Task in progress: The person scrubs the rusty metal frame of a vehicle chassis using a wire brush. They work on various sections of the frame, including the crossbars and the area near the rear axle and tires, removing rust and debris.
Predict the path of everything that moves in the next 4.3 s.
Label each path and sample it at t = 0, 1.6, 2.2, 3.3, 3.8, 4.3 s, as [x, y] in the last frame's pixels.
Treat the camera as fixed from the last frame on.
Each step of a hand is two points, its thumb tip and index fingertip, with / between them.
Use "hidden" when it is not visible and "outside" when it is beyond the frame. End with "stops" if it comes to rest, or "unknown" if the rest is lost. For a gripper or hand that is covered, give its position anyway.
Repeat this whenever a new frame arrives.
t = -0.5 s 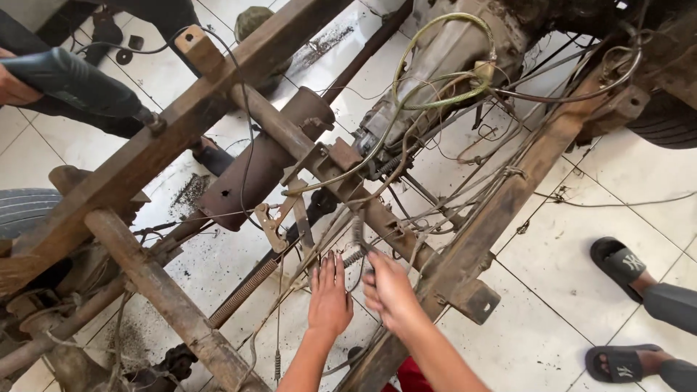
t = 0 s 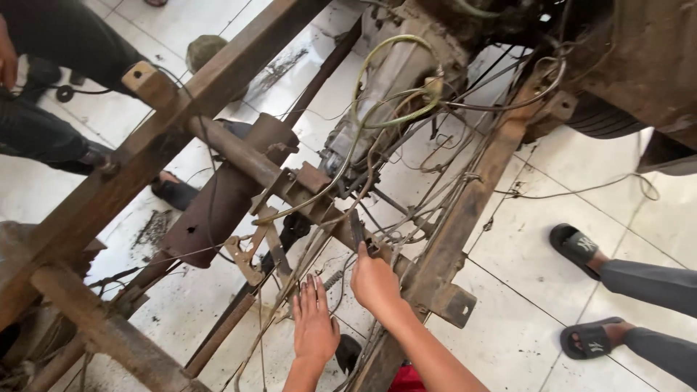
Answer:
black-handled wire brush: [358, 236] [509, 226] hidden [511, 191] [513, 201] [513, 144]
left hand: [333, 317]/[315, 277] [392, 354]/[364, 334] [400, 275]/[361, 303] [363, 251]/[333, 285] [353, 278]/[333, 295] unknown
right hand: [357, 253]/[363, 235] [514, 244]/[512, 233] [451, 244]/[448, 237] [512, 204]/[513, 191] [506, 205]/[510, 196] [504, 147]/[496, 152]

